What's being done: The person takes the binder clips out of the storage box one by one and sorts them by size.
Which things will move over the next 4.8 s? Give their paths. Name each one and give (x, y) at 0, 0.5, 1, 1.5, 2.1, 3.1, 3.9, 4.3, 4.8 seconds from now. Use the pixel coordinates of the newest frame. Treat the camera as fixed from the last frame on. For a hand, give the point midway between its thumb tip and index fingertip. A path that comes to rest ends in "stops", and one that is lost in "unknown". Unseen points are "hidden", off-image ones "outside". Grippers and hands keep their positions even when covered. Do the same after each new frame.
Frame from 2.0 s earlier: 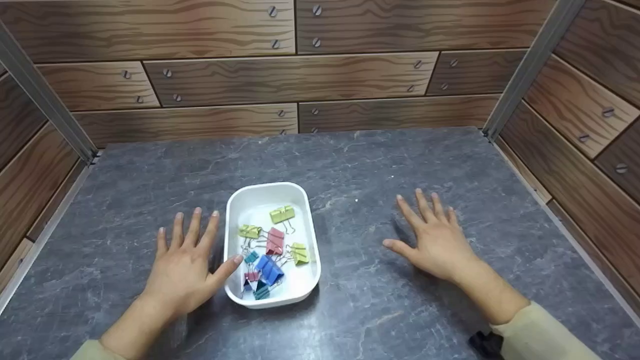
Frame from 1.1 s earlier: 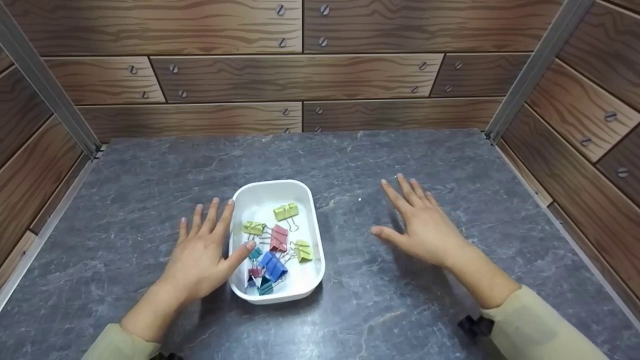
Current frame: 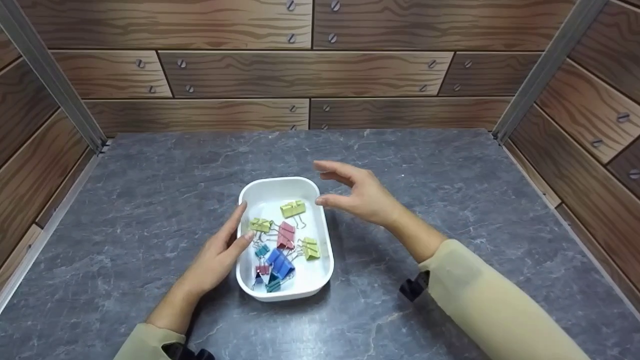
large yellow binder clip: (293, 209) (293, 209) (293, 209) (290, 210) (292, 212) (331, 177) (353, 196) (349, 198) (346, 196)
right hand: (325, 188) (306, 198) (300, 208) (300, 214) (301, 211) (339, 169) (360, 185) (355, 187) (350, 186)

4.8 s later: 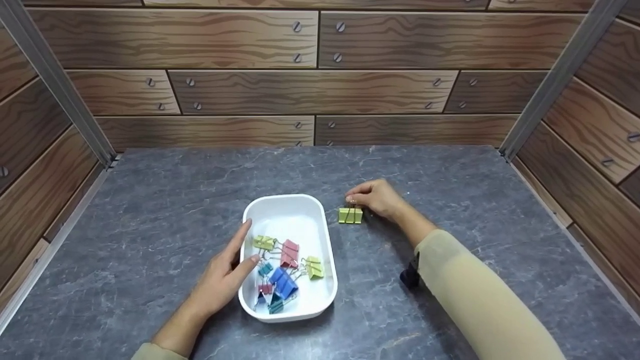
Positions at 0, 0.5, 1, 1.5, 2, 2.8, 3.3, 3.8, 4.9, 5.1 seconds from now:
right hand: (355, 203) (356, 201) (365, 190) (349, 184) (310, 213) (285, 245) (286, 250) (286, 251) (287, 238) (289, 234)

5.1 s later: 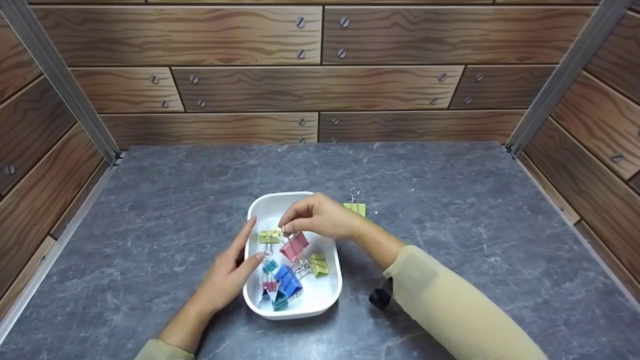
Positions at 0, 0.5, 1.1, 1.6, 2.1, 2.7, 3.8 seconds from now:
large pink binder clip: (294, 246) (316, 210) (377, 190) (388, 200) (387, 206) (386, 209) (384, 212)
right hand: (294, 231) (325, 192) (386, 173) (398, 184) (396, 189) (394, 193) (393, 194)

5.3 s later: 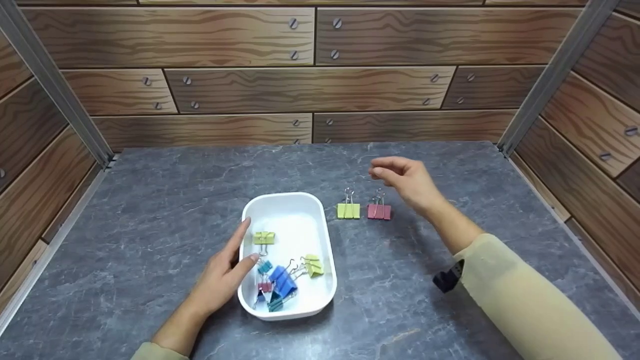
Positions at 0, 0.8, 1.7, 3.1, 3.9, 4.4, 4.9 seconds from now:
large blue binder clip: (283, 281) (283, 281) (283, 281) (285, 279) (286, 265) (290, 237) (330, 206)
right hand: (380, 173) (309, 226) (300, 263) (299, 267) (297, 250) (309, 220) (351, 190)

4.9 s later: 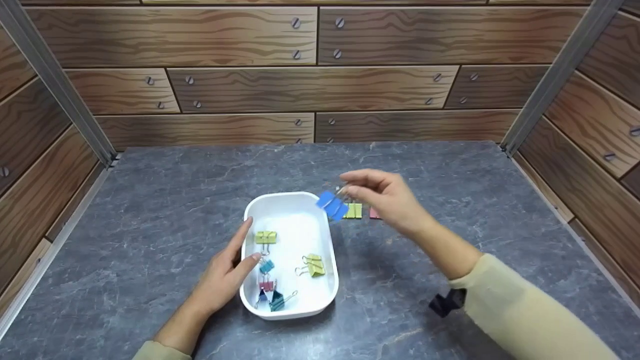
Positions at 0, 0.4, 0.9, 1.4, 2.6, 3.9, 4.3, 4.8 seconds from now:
large blue binder clip: (332, 206) (375, 192) (416, 201) (414, 210) (409, 213) stops
right hand: (353, 190) (396, 178) (426, 184) (423, 193) (418, 197) (425, 185) (407, 172) (345, 199)

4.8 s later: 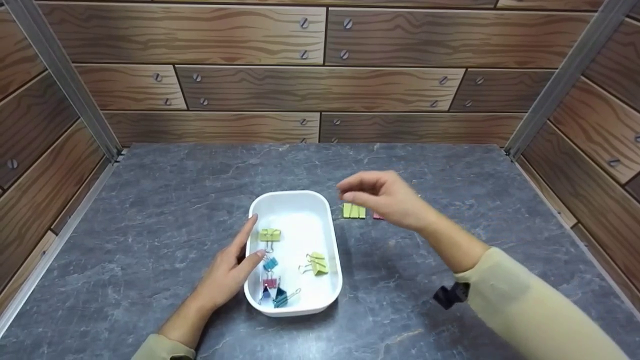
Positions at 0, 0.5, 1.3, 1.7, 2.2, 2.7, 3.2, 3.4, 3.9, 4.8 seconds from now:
medium yellow binder clip: (318, 264) (318, 264) (318, 264) (318, 264) (318, 264) (318, 264) (318, 266) (319, 265) (312, 262) (314, 223)
right hand: (350, 199) (316, 229) (316, 259) (315, 261) (316, 263) (317, 265) (316, 264) (316, 263) (313, 258) (323, 214)

